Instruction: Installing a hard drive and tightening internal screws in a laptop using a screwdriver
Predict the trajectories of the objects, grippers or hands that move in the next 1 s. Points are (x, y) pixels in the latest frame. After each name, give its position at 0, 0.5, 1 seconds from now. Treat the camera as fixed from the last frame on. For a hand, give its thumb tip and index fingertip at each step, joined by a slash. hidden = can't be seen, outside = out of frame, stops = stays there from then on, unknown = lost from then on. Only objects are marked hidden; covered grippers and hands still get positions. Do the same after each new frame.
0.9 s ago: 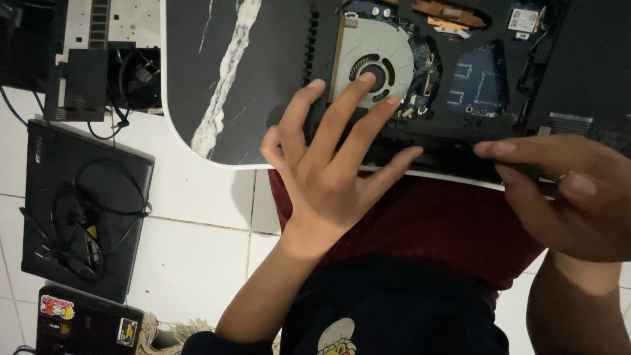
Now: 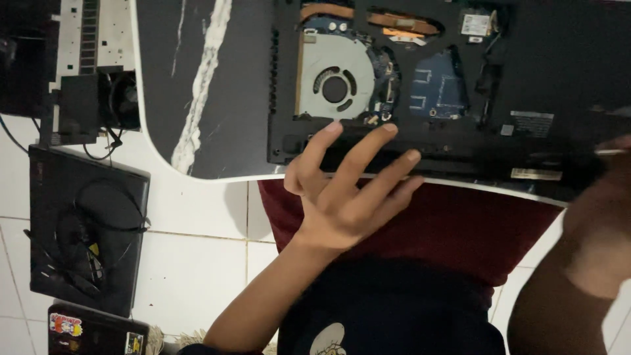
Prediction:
small screwdriver with metal tip: (619, 152) outside (591, 163)
left hand: (420, 170)/(411, 157) (433, 177)/(423, 155) (315, 187)/(288, 175)
right hand: outside/(612, 147) outside (604, 173)/(610, 171)

